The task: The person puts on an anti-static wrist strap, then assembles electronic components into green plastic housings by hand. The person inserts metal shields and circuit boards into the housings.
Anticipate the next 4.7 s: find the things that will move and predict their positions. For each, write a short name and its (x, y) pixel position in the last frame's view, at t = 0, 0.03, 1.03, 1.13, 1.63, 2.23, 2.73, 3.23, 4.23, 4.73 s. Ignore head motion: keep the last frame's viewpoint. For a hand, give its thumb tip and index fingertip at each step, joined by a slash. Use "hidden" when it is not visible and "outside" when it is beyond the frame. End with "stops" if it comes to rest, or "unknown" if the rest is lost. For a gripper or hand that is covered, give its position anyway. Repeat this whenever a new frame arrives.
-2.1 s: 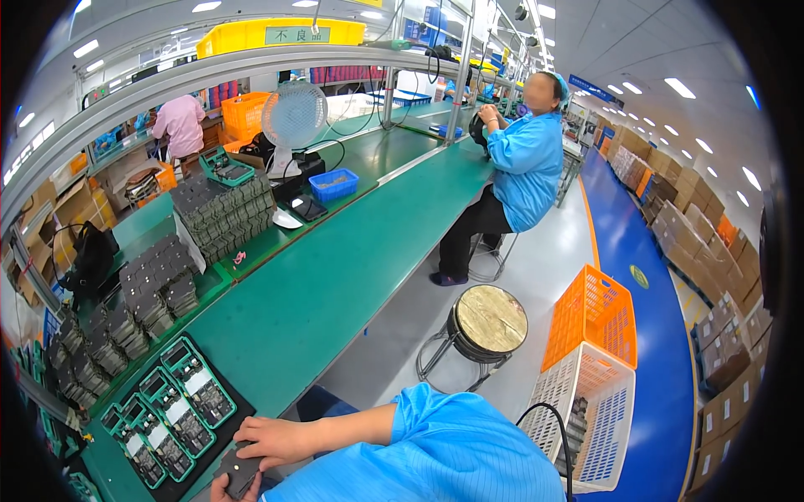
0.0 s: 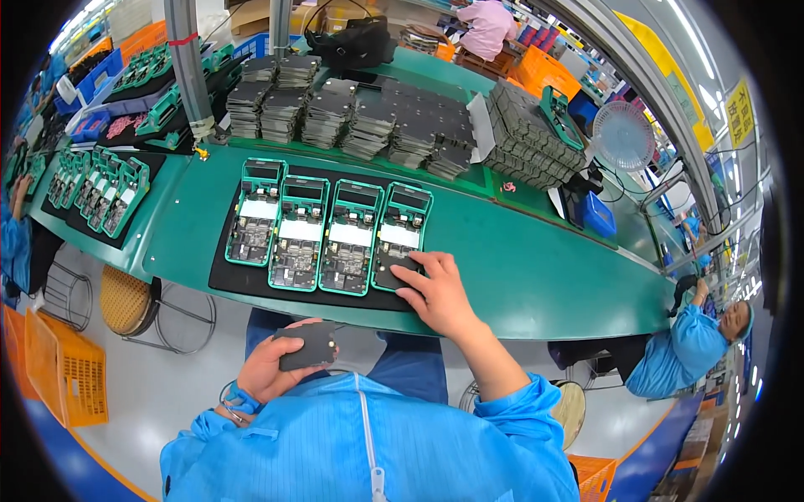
stack of dark metal shields: (306, 345) (307, 345) (306, 328) (296, 330) (296, 328) (246, 325) (242, 326) (245, 318) (200, 295) (190, 265)
dark metal shield plate: hidden hidden hidden hidden (315, 319) (303, 266) (305, 266) (311, 261) stops
dark metal shield plate: hidden hidden hidden hidden hidden hidden hidden (221, 301) (224, 237) (224, 237)
left hand: (298, 344)/(316, 324) (300, 343)/(318, 323) (295, 326)/(320, 308) (287, 329)/(311, 311) (292, 322)/(311, 307) (236, 326)/(262, 307) (235, 325)/(253, 307) (237, 309)/(256, 296) (199, 293)/(208, 273) (178, 259)/(195, 242)
right hand: (404, 294)/(399, 271) (403, 294)/(397, 271) (367, 295)/(353, 270) (365, 295)/(351, 272) (336, 336)/(314, 304) (320, 290)/(302, 269) (319, 294)/(301, 271) (281, 326)/(253, 295) (270, 325)/(251, 308) (330, 301)/(310, 306)

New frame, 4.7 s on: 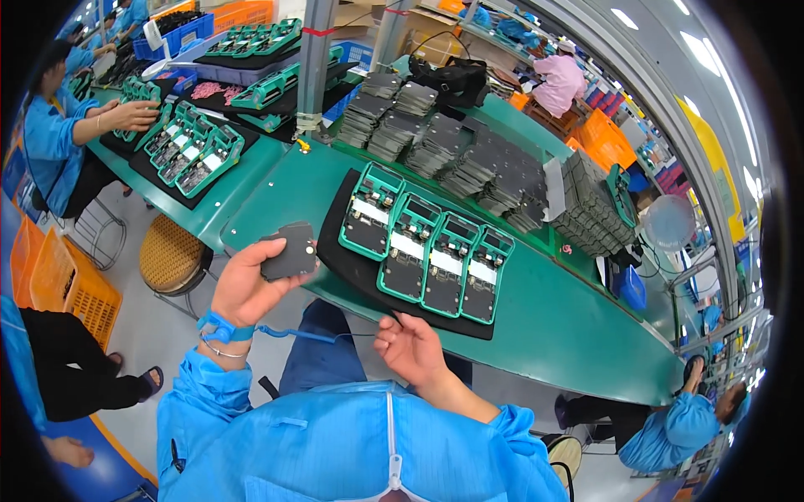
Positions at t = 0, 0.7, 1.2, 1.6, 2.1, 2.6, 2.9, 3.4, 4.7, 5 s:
stack of dark metal shields: (288, 251) (280, 244) (414, 325) (412, 334) (375, 329) (270, 332) (234, 333) (208, 316) (447, 361) (438, 361)
black mat with four green housings: (421, 255) (432, 250) (528, 324) (601, 357) (630, 351) stops
black mat with four green housings: (192, 152) (192, 152) (192, 152) (192, 152) (192, 152) (192, 152) (175, 142) hidden (428, 278) (428, 278)
dark metal shield plate: (477, 301) (492, 292) (567, 363) (623, 394) hidden hidden hidden hidden hidden hidden
dark metal shield plate: (441, 292) (452, 280) (541, 353) (610, 385) hidden hidden hidden hidden hidden hidden
dark metal shield plate: (402, 276) (396, 263) (498, 341) (591, 375) hidden hidden hidden hidden hidden hidden
dark metal shield plate: (364, 235) (388, 236) (508, 325) (589, 353) hidden hidden hidden hidden hidden hidden
dark metal shield plate: hidden hidden hidden hidden hidden hidden hidden hidden (474, 360) (492, 330)
left hand: (279, 242)/(297, 231) (268, 234)/(285, 226) (412, 318)/(423, 310) (413, 327)/(420, 320) (372, 324)/(384, 318) (266, 335)/(284, 318) (229, 335)/(245, 321) (198, 303)/(214, 287) (453, 357)/(460, 352) (437, 355)/(453, 353)
right hand: (407, 317)/(388, 318) (455, 309)/(433, 316) (539, 378)/(525, 375) (606, 398)/(603, 395) (631, 368)/(630, 366) (252, 193)/(246, 192) (204, 164)/(202, 165) (234, 184)/(231, 186) (463, 386)/(477, 357) (489, 356)/(493, 335)

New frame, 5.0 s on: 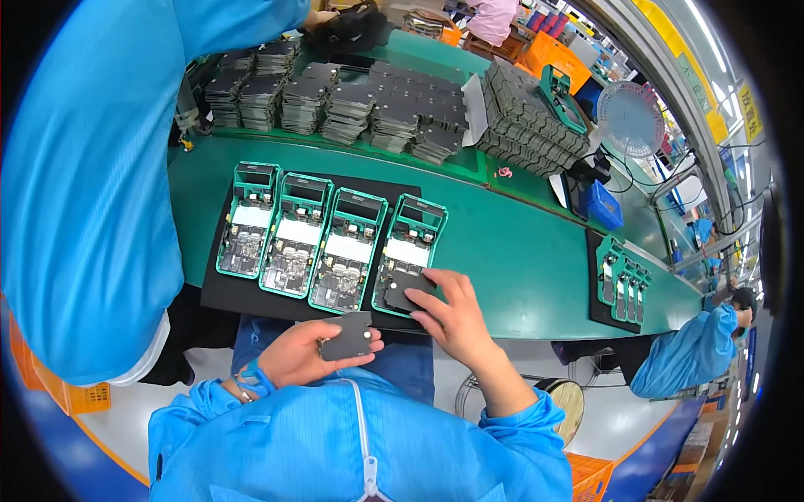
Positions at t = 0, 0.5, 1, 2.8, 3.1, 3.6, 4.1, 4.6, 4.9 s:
stack of dark metal shields: (345, 336) (333, 332) (298, 344) (255, 332) (243, 321) (224, 322) (209, 297) (190, 284) (213, 301)
black mat with four green housings: (324, 246) (324, 246) (324, 246) (324, 246) (324, 246) (324, 246) (324, 246) (320, 238) (346, 240)
dark metal shield plate: (406, 290) (394, 287) hidden (396, 292) (396, 292) (396, 292) (396, 292) (402, 286) (430, 282)
dark metal shield plate: hidden hidden (339, 286) (334, 285) (334, 285) (334, 285) (334, 285) (342, 272) (369, 277)
dark metal shield plate: hidden hidden hidden (272, 266) (272, 266) (272, 266) (272, 266) (283, 249) (312, 261)
dark metal shield plate: hidden hidden hidden hidden (229, 312) (225, 251) (236, 238) (236, 224) (259, 241)
left hand: (339, 331)/(367, 324) (330, 334)/(348, 319) (289, 343)/(314, 324) (250, 328)/(264, 313) (227, 308)/(252, 300) (209, 311)/(233, 303) (190, 286)/(220, 274) (161, 269)/(192, 255) (191, 281)/(219, 277)
right hand: (416, 319)/(410, 296) (391, 339)/(383, 305) (356, 314)/(344, 291) (274, 340)/(254, 307) (269, 330)/(248, 298) (258, 275)/(246, 251) (274, 366)/(258, 350) (356, 297)/(321, 305) (373, 304)/(351, 308)

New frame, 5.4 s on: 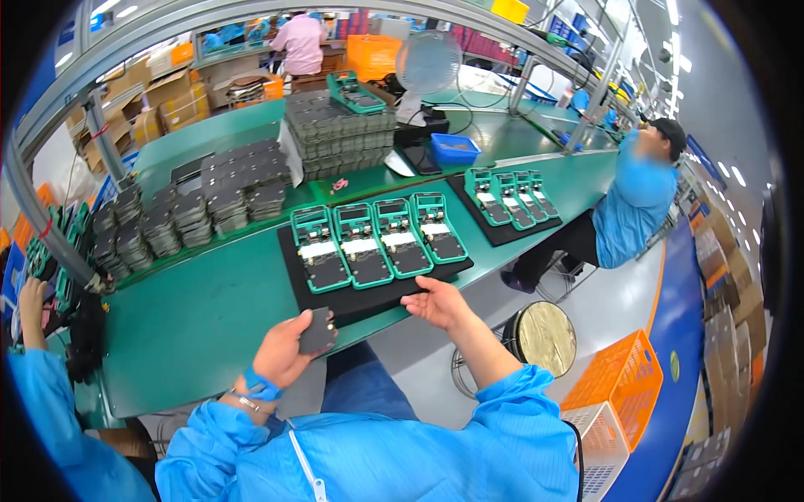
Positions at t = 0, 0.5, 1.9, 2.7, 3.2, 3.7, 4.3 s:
stack of dark metal shields: (315, 331) (408, 278) (241, 377) (196, 426) (203, 424) (202, 427) (198, 378)
black mat with four green housings: (374, 248) (440, 225) (464, 208) stops
dark metal shield plate: (443, 245) (503, 225) (522, 214) (522, 214) (522, 214) hidden hidden
dark metal shield plate: (408, 257) (476, 230) (500, 219) (500, 219) (500, 219) hidden hidden
dark metal shield plate: (369, 269) (446, 235) (476, 223) (476, 223) (476, 223) hidden hidden
dark metal shield plate: (327, 272) (410, 236) (447, 224) (447, 224) (447, 224) hidden hidden
left hand: (306, 313)/(327, 315) (404, 261)/(416, 269) (229, 376)/(244, 361) (180, 403)/(194, 389) (190, 402)/(205, 390) (215, 429)/(205, 406) (48, 420)/(47, 396)
right hand: (420, 278)/(410, 285) (484, 247)/(476, 252) (367, 288)/(361, 275) (211, 431)/(177, 411) (217, 428)/(185, 412) (219, 433)/(180, 415) (211, 393)/(183, 358)

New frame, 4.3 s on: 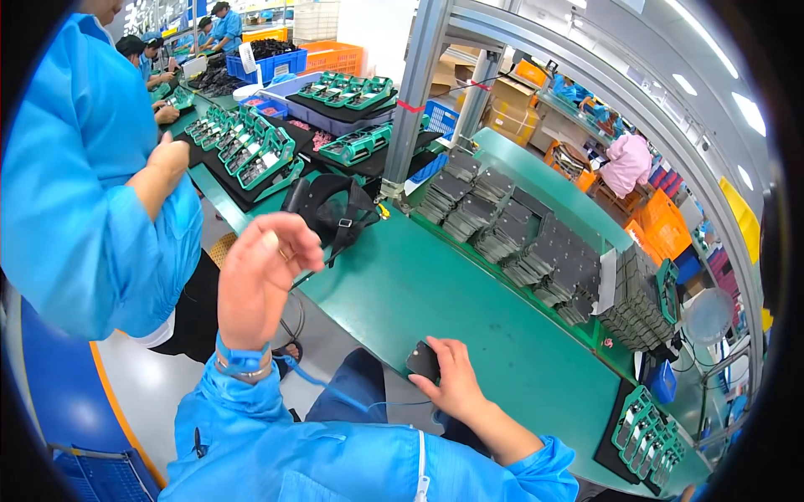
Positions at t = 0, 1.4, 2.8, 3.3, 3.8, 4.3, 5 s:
stack of dark metal shields: (423, 363) (451, 329) (326, 142) (315, 152) (315, 144) (369, 151) (563, 357)
black mat with four green housings: (258, 153) (254, 158) (258, 154) (258, 151) (260, 142) (289, 151) (464, 327)
left hand: (267, 240)/(297, 225) (241, 189)/(238, 193) (239, 186)/(244, 187) (238, 180)/(231, 170) (234, 172)/(226, 156) (239, 181)/(232, 162) (416, 384)/(398, 328)
right hand: (415, 380)/(432, 340) (439, 346)/(455, 319) (322, 137)/(320, 141) (309, 147)/(308, 143) (312, 136)/(308, 129) (361, 145)/(357, 137) (553, 341)/(548, 324)

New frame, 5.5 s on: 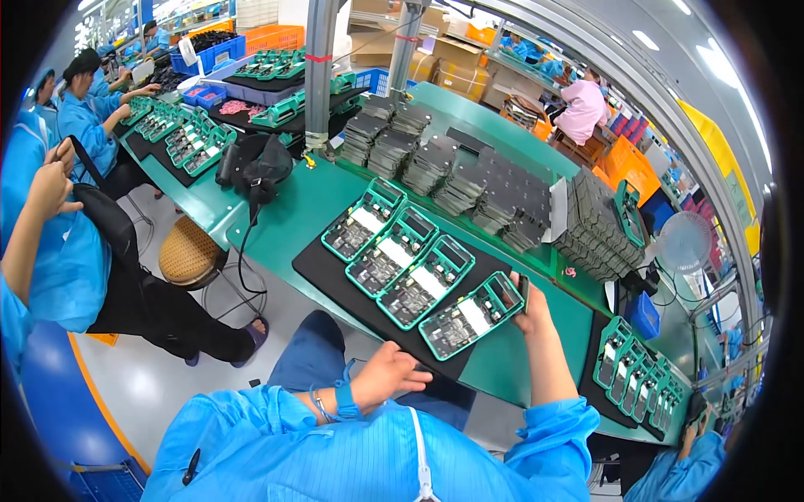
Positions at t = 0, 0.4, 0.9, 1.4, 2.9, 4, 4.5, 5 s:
stack of dark metal shields: (523, 295) (544, 329) (504, 323) hidden (527, 236) (395, 362) (378, 342) (376, 339)
dark metal shield plate: hidden hidden hidden hidden hidden (428, 357) (458, 325) (457, 322)
left hand: (413, 360)/(413, 353) (364, 270)/(359, 264) (372, 273)/(350, 232) (373, 309)/(349, 240) (357, 313)/(335, 243) (392, 362)/(414, 359) (375, 344)/(398, 335) (373, 341)/(393, 329)
right hand: (517, 277)/(510, 280) (540, 315)/(530, 316) (500, 302)/(497, 294) (500, 307)/(491, 307) (518, 254)/(532, 227) (424, 390)/(423, 355) (458, 351)/(455, 327) (456, 355)/(452, 327)

